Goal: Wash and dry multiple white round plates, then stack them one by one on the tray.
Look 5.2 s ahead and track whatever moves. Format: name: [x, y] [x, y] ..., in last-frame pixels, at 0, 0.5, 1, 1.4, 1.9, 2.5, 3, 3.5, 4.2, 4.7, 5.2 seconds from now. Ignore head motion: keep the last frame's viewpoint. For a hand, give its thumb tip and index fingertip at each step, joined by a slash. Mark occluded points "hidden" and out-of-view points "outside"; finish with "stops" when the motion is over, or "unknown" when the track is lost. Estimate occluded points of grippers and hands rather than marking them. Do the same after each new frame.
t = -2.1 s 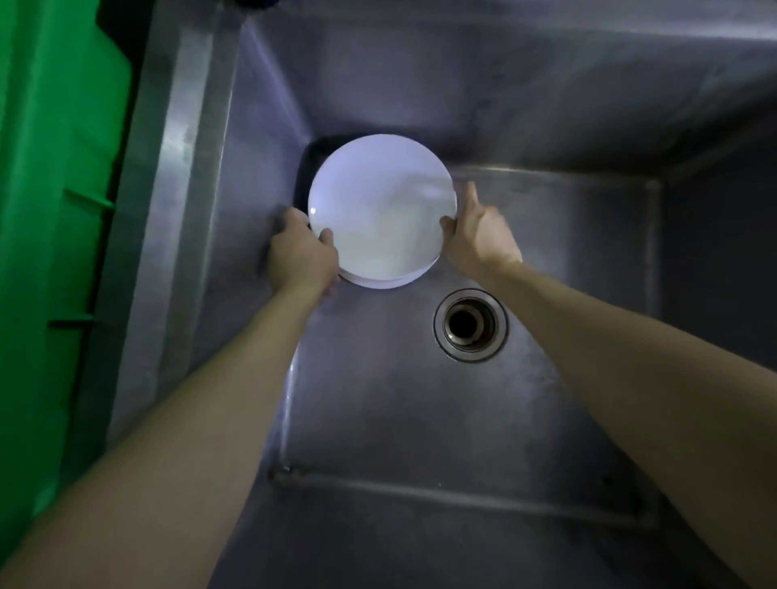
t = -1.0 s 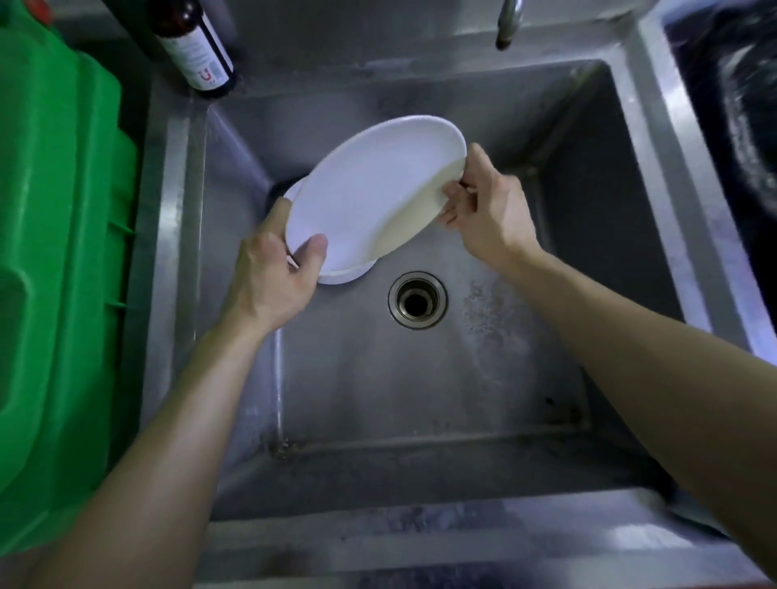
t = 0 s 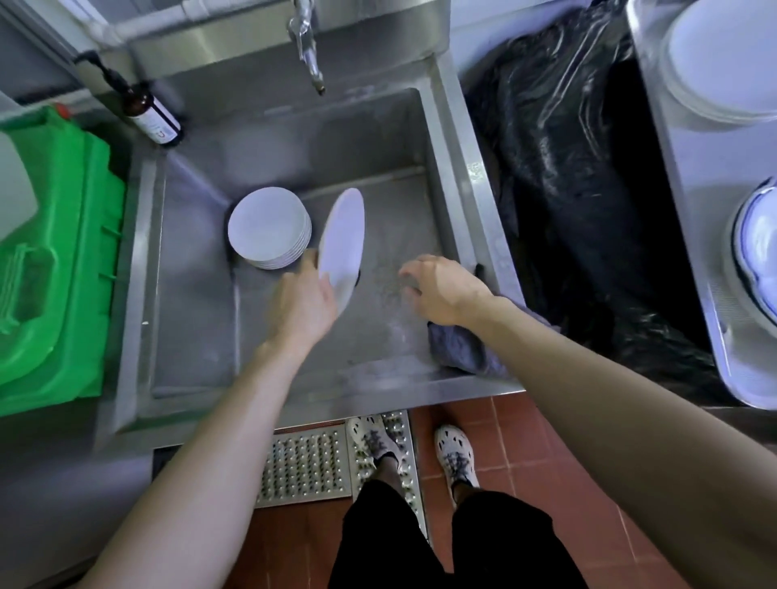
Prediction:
white round plate: [341, 249] [354, 251] [346, 252] [322, 265] [267, 291] [237, 299] [262, 289] [278, 267] [257, 250] [229, 235] [241, 205]
gray and yellow cloth: [474, 342] [474, 342] [486, 330] [494, 329] [357, 277] [259, 300] [281, 264] [270, 244] [267, 251] [284, 261] [272, 252]
left hand: [320, 277]/[313, 266] [321, 295]/[321, 278] [313, 298]/[313, 281] [299, 282]/[296, 273] [228, 303]/[232, 300] [178, 289]/[192, 284] [207, 282]/[222, 282] [216, 251]/[236, 250] [196, 237]/[220, 240] [173, 227]/[192, 225] [169, 194]/[192, 194]
right hand: [411, 289]/[409, 280] [439, 313]/[437, 310] [440, 328]/[443, 327] [446, 350]/[455, 332] [362, 231]/[348, 241] [222, 281]/[213, 242] [244, 258]/[245, 230] [248, 244]/[240, 214] [247, 260]/[231, 230] [255, 248]/[265, 221] [244, 257]/[234, 223]

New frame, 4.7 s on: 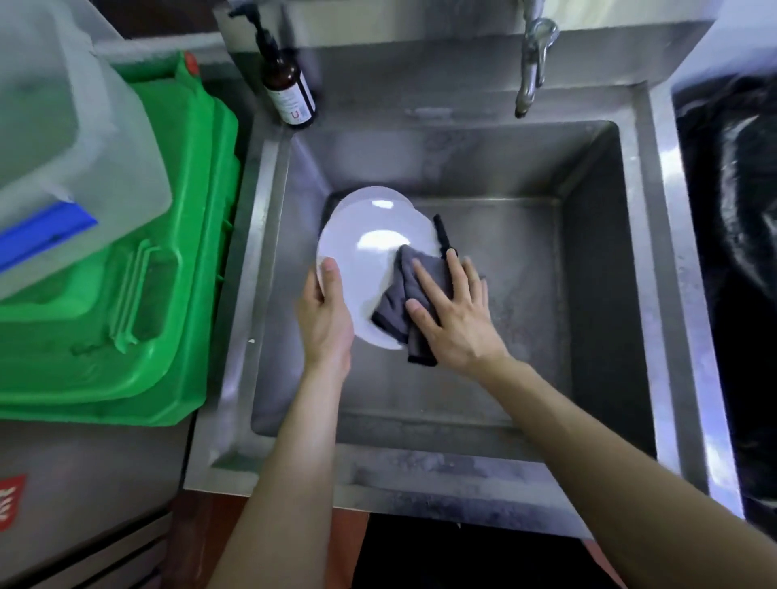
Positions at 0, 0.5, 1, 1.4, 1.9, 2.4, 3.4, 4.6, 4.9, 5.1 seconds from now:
white round plate: [384, 276] [412, 248] [450, 259] [466, 278] [446, 287] [431, 256] [419, 229] [434, 273] [441, 284] [452, 285]
gray and yellow cloth: [415, 300] [430, 301] [495, 244] [506, 252] [436, 243] [488, 274] [534, 297] [514, 276] [529, 279] [573, 150]
left hand: [326, 258]/[342, 254] [338, 224]/[357, 222] [362, 155]/[413, 192] [412, 242]/[419, 234] [382, 234]/[391, 238] [367, 251]/[370, 238] [391, 238]/[373, 213] [399, 277]/[383, 238] [409, 281]/[395, 244] [419, 286]/[402, 242]
right hand: [413, 300]/[418, 259] [418, 325]/[407, 274] [498, 232]/[500, 245] [530, 236]/[539, 218] [424, 268]/[417, 208] [481, 272]/[496, 261] [536, 292]/[558, 244] [536, 186]/[557, 188] [535, 224]/[544, 191] [597, 133]/[595, 87]

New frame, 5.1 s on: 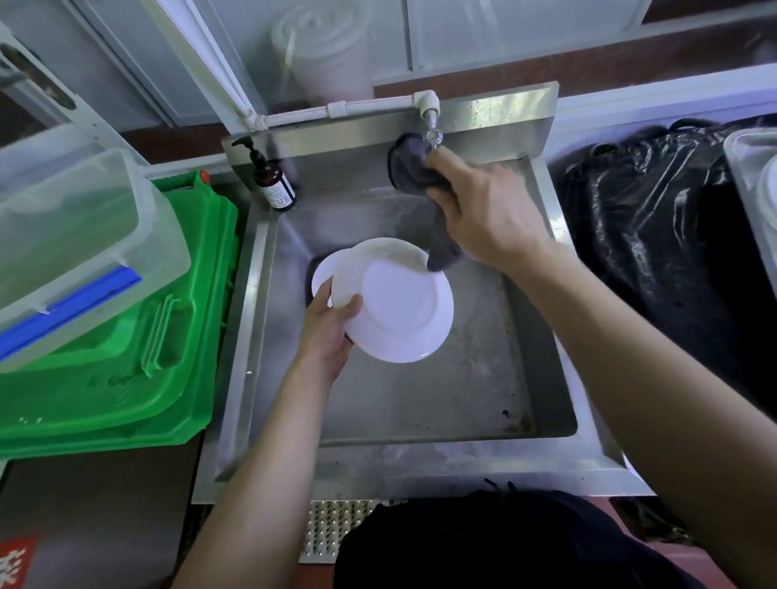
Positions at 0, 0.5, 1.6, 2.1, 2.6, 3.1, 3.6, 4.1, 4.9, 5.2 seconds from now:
white round plate: [392, 300] [393, 307] [377, 262] [356, 255] [339, 248] [335, 245] [348, 264] [386, 290] [347, 332] [322, 323]
gray and yellow cloth: [431, 200] [401, 274] [418, 279] [400, 279] [384, 269] [346, 201] [378, 281] [438, 280] [379, 319] [341, 337]
left hand: [366, 300]/[355, 275] [368, 300]/[366, 266] [321, 256]/[334, 255] [312, 237]/[324, 234] [290, 220]/[307, 235] [294, 227]/[294, 220] [303, 246]/[319, 258] [314, 267]/[347, 274] [275, 316]/[302, 325] [254, 319]/[297, 319]
right hand: [440, 190]/[434, 167] [386, 261]/[417, 246] [413, 261]/[419, 269] [382, 253]/[400, 271] [357, 246]/[406, 260] [323, 174]/[357, 171] [371, 304]/[363, 252] [425, 261]/[430, 276] [384, 349]/[352, 318] [339, 375]/[319, 355]

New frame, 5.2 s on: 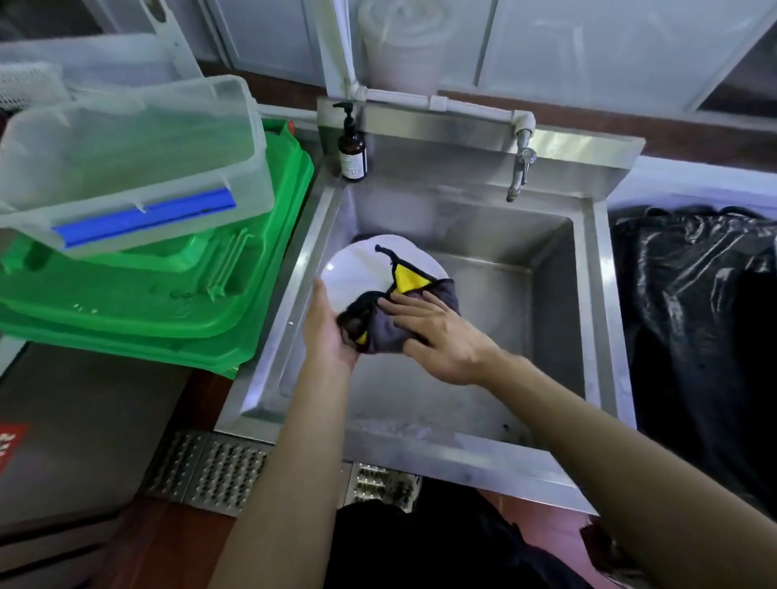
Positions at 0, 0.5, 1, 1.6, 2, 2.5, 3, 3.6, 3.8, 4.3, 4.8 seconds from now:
white round plate: [385, 295] [404, 282] [450, 299] [484, 352] [523, 411] [720, 396] outside outside outside outside outside
gray and yellow cloth: [397, 313] [422, 299] [463, 320] [580, 378] [581, 447] [577, 467] stops
left hand: [328, 274]/[358, 286] [352, 266]/[379, 277] [400, 283]/[413, 301] [429, 349]/[446, 334] [464, 410]/[481, 383] [665, 350]/[670, 361] outside outside outside [693, 306]/[673, 296] [408, 319]/[404, 304]
right hand: [409, 344]/[383, 323] [434, 314]/[407, 300] [479, 345]/[467, 331] [629, 428]/[625, 392] [601, 443]/[588, 431] outside outside outside outside outside [500, 329]/[498, 324]

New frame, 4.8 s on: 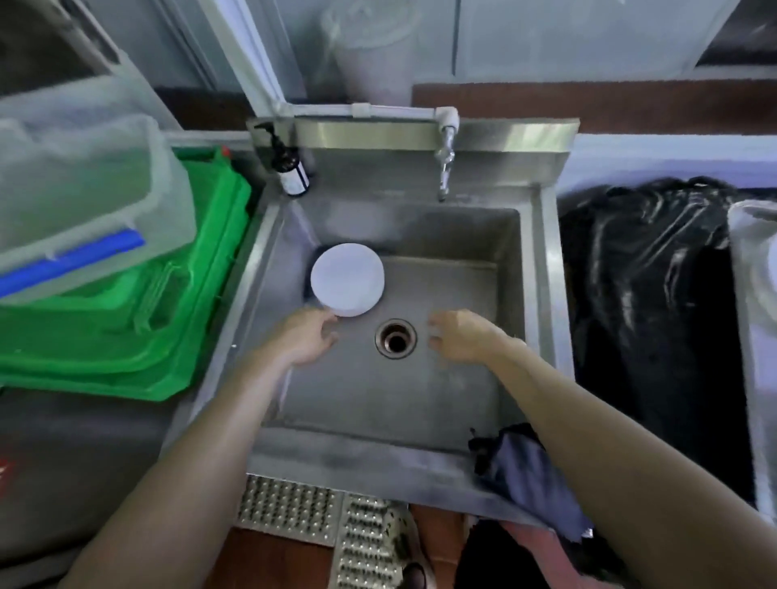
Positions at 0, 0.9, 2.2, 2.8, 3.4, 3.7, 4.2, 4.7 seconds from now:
white round plate: [347, 277] [348, 281] [352, 192] [395, 326] [411, 328] [413, 325] [410, 316] [342, 339]
gray and yellow cloth: [529, 479] [529, 479] [529, 479] [529, 479] [529, 479] [517, 445] [519, 435] [441, 367]
left hand: [335, 335]/[335, 320] [318, 298]/[309, 304] [298, 193]/[298, 135] [378, 313]/[390, 282] [390, 318]/[408, 282] [393, 316]/[412, 280] [384, 311]/[400, 275] [308, 323]/[308, 314]
right hand: [430, 337]/[433, 331] [384, 279]/[400, 272] [425, 198]/[424, 188] [503, 394]/[500, 394] [520, 423]/[507, 409] [503, 476]/[512, 463] [526, 451]/[525, 446] [455, 357]/[459, 361]

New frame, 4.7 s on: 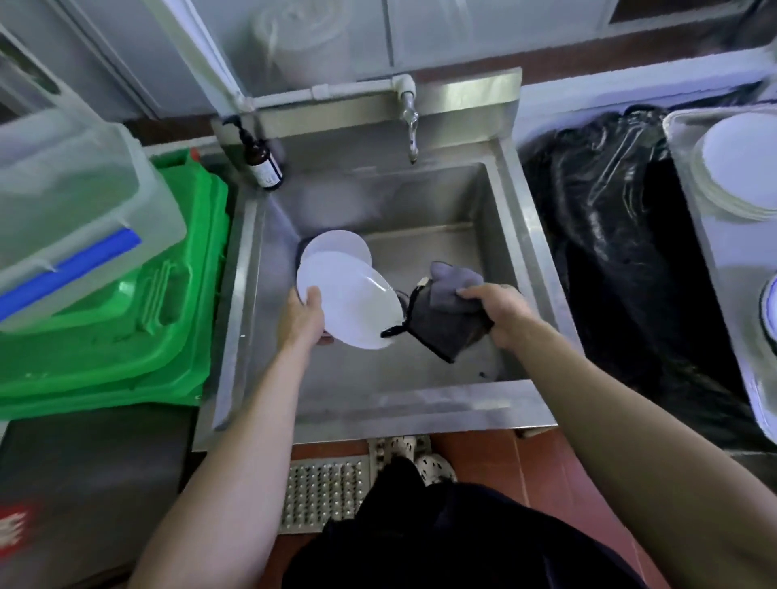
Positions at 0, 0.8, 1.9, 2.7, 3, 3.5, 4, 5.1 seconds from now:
white round plate: [350, 300] [293, 267] [291, 267] [264, 239] [315, 262] [344, 232] [383, 270] [355, 223]
gray and yellow cloth: [444, 312] [339, 236] [296, 237] [307, 274] [344, 217] [408, 248] [372, 203] [379, 211]
left hand: [315, 290]/[312, 284] [254, 271]/[250, 262] [235, 256]/[239, 240] [216, 250]/[211, 236] [257, 231]/[269, 228] [290, 222]/[297, 207] [327, 227]/[349, 231] [300, 208]/[302, 188]
right hand: [457, 292]/[461, 297] [330, 179]/[343, 195] [270, 240]/[271, 196] [280, 273]/[332, 263] [310, 197]/[348, 212] [387, 218]/[405, 243] [355, 188]/[388, 210] [374, 222]/[372, 197]

